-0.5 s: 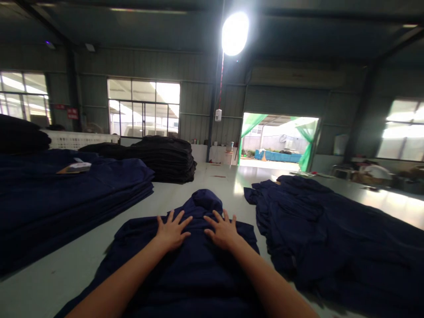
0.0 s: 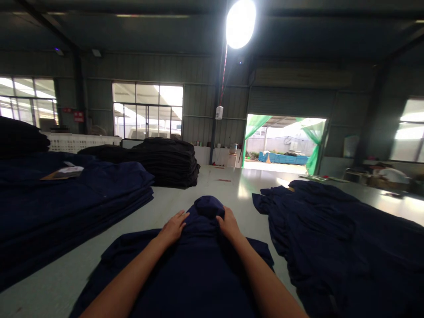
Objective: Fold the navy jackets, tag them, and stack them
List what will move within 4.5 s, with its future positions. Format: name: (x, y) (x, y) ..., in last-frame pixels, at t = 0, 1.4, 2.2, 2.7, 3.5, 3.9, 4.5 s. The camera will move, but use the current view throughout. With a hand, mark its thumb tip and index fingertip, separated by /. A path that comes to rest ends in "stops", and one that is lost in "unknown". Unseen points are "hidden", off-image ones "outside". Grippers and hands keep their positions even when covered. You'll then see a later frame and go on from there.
navy hooded jacket: (192, 265) (191, 278) (186, 279) (188, 280) (187, 279) stops
brown and white hang tag: hidden (195, 230) (195, 226) (184, 220) stops
left hand: (184, 224)/(189, 214) (176, 229)/(172, 243) (188, 239)/(190, 212) (184, 233)/(187, 228) (179, 226)/(181, 226) (153, 238)/(170, 239) (158, 235)/(164, 239)
right hand: (218, 217)/(223, 206) (212, 233)/(205, 231) (205, 215)/(202, 213) (202, 236)/(197, 229) (203, 228)/(203, 230) (230, 239)/(214, 243) (229, 219)/(225, 216)

